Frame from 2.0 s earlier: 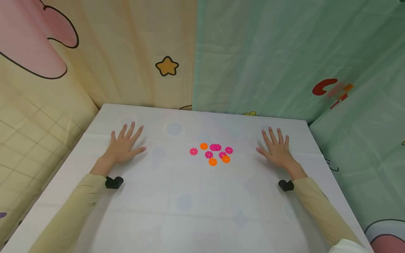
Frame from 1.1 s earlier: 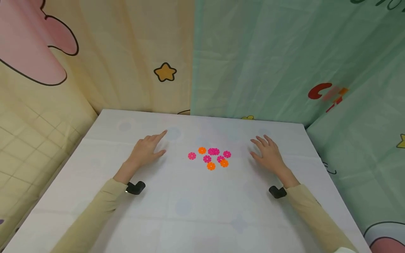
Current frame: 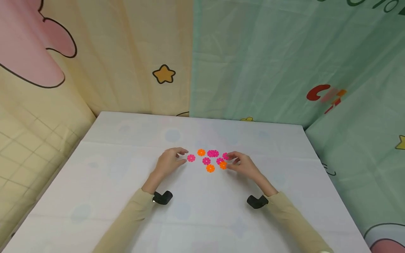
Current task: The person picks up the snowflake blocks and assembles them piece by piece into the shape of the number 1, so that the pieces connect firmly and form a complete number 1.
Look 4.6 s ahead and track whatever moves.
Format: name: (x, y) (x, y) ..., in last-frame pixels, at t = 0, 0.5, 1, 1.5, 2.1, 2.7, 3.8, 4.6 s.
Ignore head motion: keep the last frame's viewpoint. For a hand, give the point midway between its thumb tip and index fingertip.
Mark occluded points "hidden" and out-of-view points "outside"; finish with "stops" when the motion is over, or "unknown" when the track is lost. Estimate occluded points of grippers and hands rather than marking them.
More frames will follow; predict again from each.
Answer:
pink snowflake block: (191, 158) (191, 158) (191, 158) (192, 157) (194, 157) (199, 151) (203, 148) (205, 149)
orange snowflake block: (223, 165) (223, 165) (223, 165) (223, 165) (222, 163) (216, 153) (212, 145) (211, 147)
left hand: (185, 157) (189, 157) (191, 158) (191, 158) (192, 157) (197, 150) (202, 146) (203, 147)
right hand: (226, 162) (223, 164) (223, 166) (223, 166) (222, 162) (217, 154) (212, 145) (212, 147)

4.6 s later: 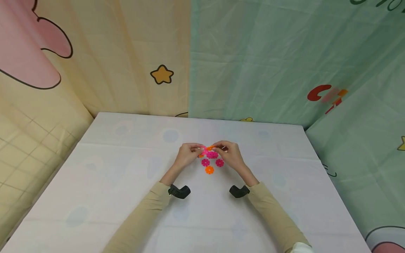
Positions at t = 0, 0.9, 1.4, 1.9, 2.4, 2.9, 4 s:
pink snowflake block: (204, 150) (205, 150) (206, 149) (202, 150) (197, 150) (194, 151) (193, 151)
orange snowflake block: (210, 148) (210, 148) (211, 146) (207, 148) (203, 149) (199, 149) (197, 148)
right hand: (211, 149) (210, 149) (212, 146) (210, 147) (213, 148) (218, 154) (218, 163)

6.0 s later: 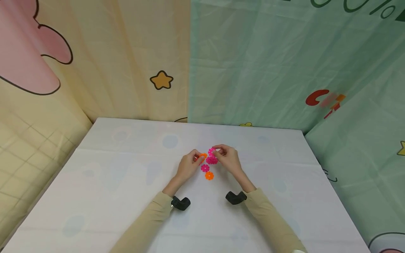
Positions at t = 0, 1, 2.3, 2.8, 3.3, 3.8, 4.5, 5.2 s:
pink snowflake block: (197, 157) hidden (195, 157) (194, 161) (189, 161) stops
orange snowflake block: (203, 155) (203, 154) (201, 154) (199, 157) (193, 158) stops
pink snowflake block: (212, 152) (209, 151) (208, 153) (206, 156) (201, 156) stops
right hand: (212, 151) (209, 150) (207, 149) (210, 151) (213, 161) (213, 169) (208, 177) (208, 170)

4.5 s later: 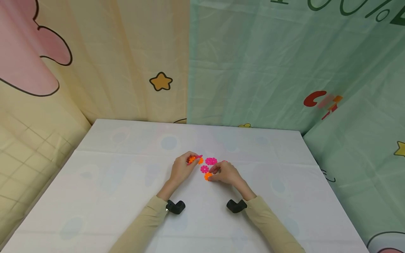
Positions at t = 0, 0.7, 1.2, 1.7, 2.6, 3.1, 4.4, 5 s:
orange snowflake block: (208, 176) (209, 171) (211, 161) (212, 156) (211, 155) (210, 156) (207, 155) (207, 157)
right hand: (208, 178) (207, 171) (210, 160) (211, 154) stops

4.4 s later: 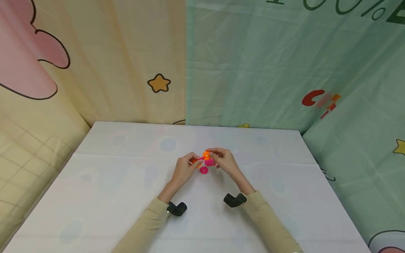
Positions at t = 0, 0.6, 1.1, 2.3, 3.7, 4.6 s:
pink snowflake block: hidden hidden hidden (224, 164) (223, 164) (215, 157)
right hand: (206, 153) (208, 155) (207, 156) (223, 159) (222, 164) (215, 155)

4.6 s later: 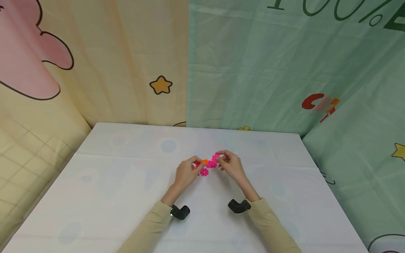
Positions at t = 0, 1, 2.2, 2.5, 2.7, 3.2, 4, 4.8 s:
pink snowflake block: (216, 159) (210, 159) stops
right hand: (215, 157) (209, 156) (206, 161) stops

